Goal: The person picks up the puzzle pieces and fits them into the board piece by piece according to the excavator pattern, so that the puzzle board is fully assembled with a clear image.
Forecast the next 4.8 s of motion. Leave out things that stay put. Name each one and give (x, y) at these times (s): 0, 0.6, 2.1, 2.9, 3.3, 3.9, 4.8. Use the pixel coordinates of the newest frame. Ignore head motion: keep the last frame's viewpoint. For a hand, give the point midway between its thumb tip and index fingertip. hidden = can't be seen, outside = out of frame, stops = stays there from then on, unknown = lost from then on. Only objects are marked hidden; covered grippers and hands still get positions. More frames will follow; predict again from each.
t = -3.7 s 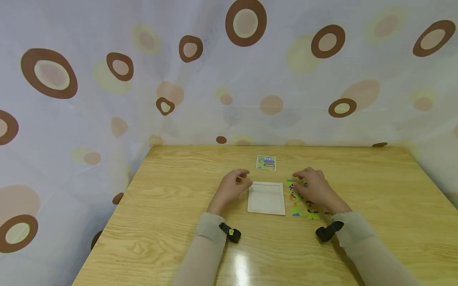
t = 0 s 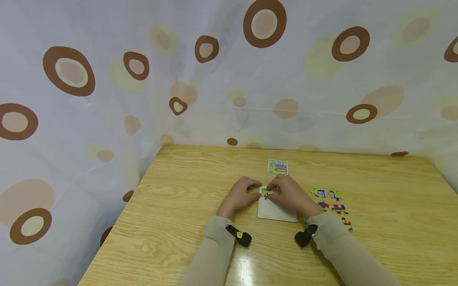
right hand: (271, 191) (273, 188) (309, 187) (320, 189) stops

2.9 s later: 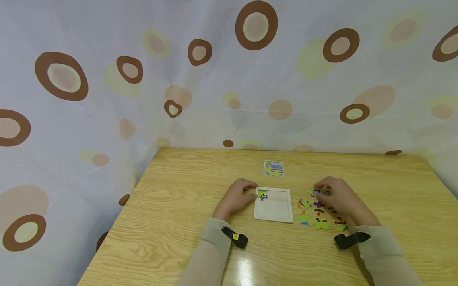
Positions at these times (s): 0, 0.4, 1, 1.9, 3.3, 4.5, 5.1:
puzzle piece with blue cab window: (315, 193) (315, 193) (315, 192) (315, 192) (286, 196) (273, 194) (273, 195)
right hand: (316, 189) (314, 191) (314, 190) (315, 189) (287, 194) (274, 193) (273, 193)

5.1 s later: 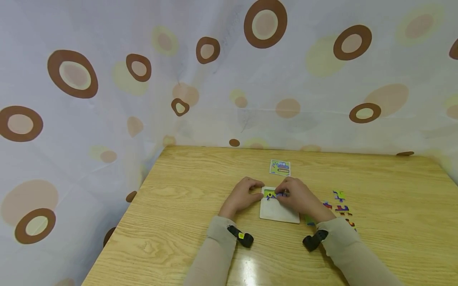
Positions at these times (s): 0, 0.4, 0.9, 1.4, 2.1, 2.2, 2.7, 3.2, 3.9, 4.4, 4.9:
right hand: (279, 193) (281, 193) (290, 190) (305, 187) (323, 187) (325, 187) (333, 189) (335, 193) (335, 193) (334, 191) (335, 188)

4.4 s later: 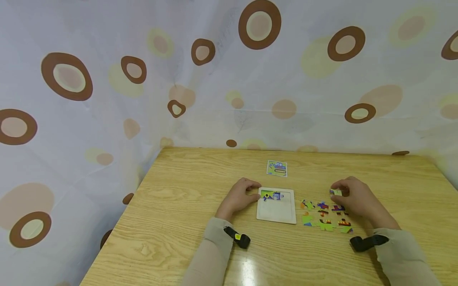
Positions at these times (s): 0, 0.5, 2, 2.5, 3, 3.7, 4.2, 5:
green corner puzzle piece with purple edge: (336, 192) (334, 192) (289, 194) (286, 195) stops
right hand: (331, 191) (332, 188) (291, 189) (286, 190) (286, 192) (285, 194) (285, 195) (289, 193)

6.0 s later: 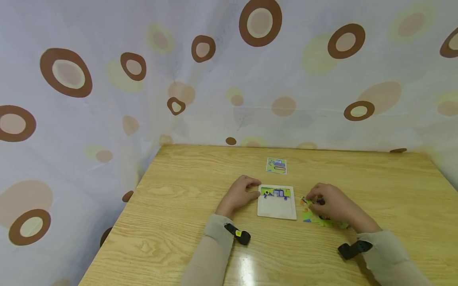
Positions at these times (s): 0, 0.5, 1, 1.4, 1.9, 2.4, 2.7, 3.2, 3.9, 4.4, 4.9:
green and orange puzzle piece: (306, 201) (306, 202) (305, 200) (295, 197) (278, 199) (269, 200) stops
right hand: (309, 200) (308, 201) (307, 199) (298, 198) (281, 198) (272, 200) stops

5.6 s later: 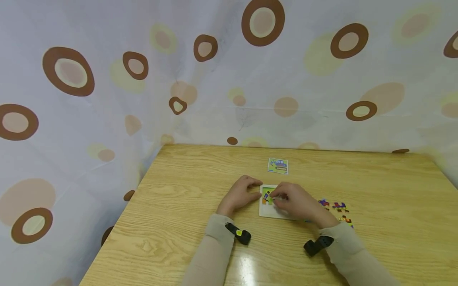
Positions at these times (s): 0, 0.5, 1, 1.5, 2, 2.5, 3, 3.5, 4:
purple and red puzzle piece: (324, 203) (324, 203) (324, 203) (324, 203) (324, 204) (323, 203) (310, 201) (292, 202) (282, 201)
right hand: (275, 197) (290, 195) (307, 196) (319, 200) (323, 202) (323, 201) (311, 200) (294, 200) (284, 199)

